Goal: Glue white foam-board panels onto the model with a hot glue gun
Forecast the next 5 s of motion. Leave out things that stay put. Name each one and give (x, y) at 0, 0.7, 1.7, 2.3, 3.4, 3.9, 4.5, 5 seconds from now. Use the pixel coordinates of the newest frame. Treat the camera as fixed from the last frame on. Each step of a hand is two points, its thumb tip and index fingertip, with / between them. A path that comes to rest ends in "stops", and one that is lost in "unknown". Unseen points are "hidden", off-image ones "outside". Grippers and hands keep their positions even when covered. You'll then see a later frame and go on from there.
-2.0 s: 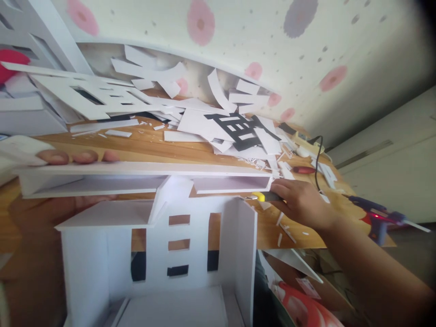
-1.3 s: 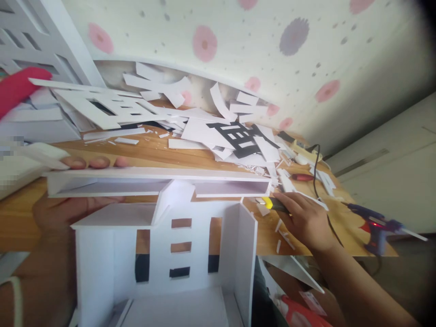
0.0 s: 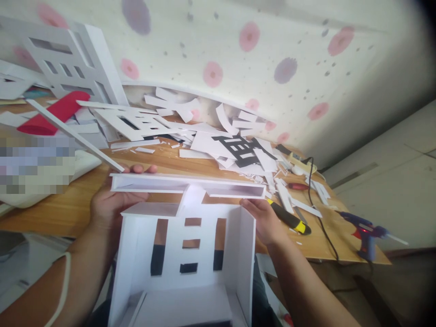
white foam-board model: (187, 247) (188, 248) (188, 251) (189, 268) (189, 268) (189, 268) (189, 268) (191, 263)
small rectangular white foam panel: (75, 135) (78, 135) (143, 152) (205, 217) (206, 230) (207, 226) (222, 246) (232, 245)
left hand: (125, 173)/(124, 172) (127, 174)/(126, 171) (126, 189)/(125, 188) (175, 235)/(168, 254) (186, 266)/(182, 287) (183, 249)/(176, 264) (189, 259)/(199, 263) (174, 215)/(176, 207)
right hand: (241, 198)/(245, 212) (243, 212)/(240, 205) (253, 215)/(249, 208) (254, 218)/(253, 188) (218, 236)/(210, 245) (307, 214)/(299, 213) (265, 243)/(272, 221) (260, 247)/(252, 243)

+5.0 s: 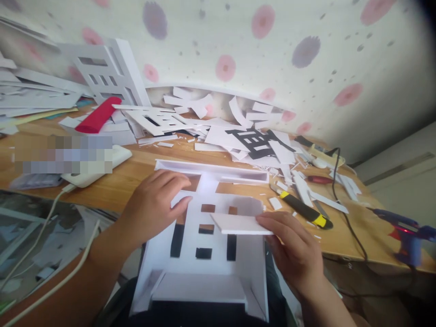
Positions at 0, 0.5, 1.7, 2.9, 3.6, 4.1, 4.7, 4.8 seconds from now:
white foam-board model: (204, 238) (206, 240) (209, 224) (209, 219) stops
small rectangular white foam panel: (242, 224) (243, 198) (245, 213) stops
left hand: (190, 196)/(191, 189) (188, 196)/(190, 203) (247, 241)/(255, 229) (258, 238)/(266, 228) (258, 238)/(266, 227) (257, 237)/(265, 228) stops
right hand: (269, 229)/(261, 223) (267, 209)/(261, 203) (270, 222)/(263, 218) (270, 234)/(263, 203) (269, 234)/(262, 203) (269, 233)/(264, 205) (268, 230)/(262, 204) (268, 230)/(263, 204)

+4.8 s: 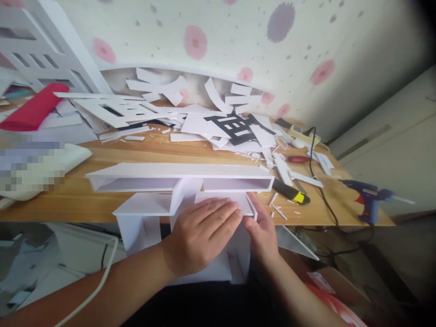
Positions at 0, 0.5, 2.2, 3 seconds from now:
blue hot glue gun: (369, 196) (369, 196) outside (310, 227)
right hand: (246, 218)/(242, 191) (246, 220)/(241, 188) (372, 211)/(376, 206) (300, 230)/(299, 224)

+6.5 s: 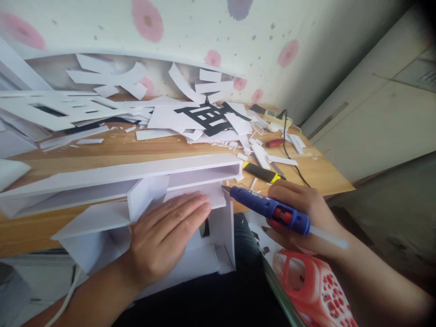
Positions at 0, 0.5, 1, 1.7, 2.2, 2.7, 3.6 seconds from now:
blue hot glue gun: (276, 213) (272, 205) (271, 194) (268, 187) (274, 187) (280, 189) (259, 201)
right hand: (267, 213)/(277, 216) (263, 209)/(272, 210) (261, 201)/(262, 201) (259, 196)/(267, 197) (262, 196)/(271, 199) (263, 198)/(269, 200) (239, 204)/(244, 199)

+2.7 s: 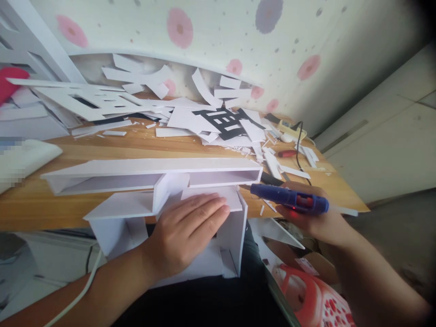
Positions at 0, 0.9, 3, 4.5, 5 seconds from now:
white foam-board model: (167, 216) (165, 215) (171, 225) stops
small rectangular white foam panel: (211, 199) (212, 198) (211, 205) (210, 226) (211, 227)
blue hot glue gun: (296, 200) (271, 209) (289, 214) (257, 323) (256, 309)
left hand: (211, 218)/(229, 212) (215, 219)/(230, 210) (217, 264)/(222, 268) (213, 231)/(220, 221) (213, 232)/(220, 220)
right hand: (277, 207)/(283, 209) (251, 210)/(256, 205) (270, 212)/(273, 208) outside/(233, 322) outside/(240, 318)

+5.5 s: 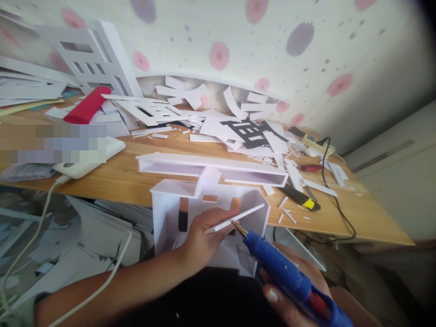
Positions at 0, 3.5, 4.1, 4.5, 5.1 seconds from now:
small rectangular white foam panel: (234, 219) (227, 228) (236, 218) (238, 215) (240, 200)
left hand: (237, 224)/(242, 214) (227, 232)/(228, 270) (251, 265)/(241, 283) (238, 222)/(244, 224) (242, 209)/(245, 210)

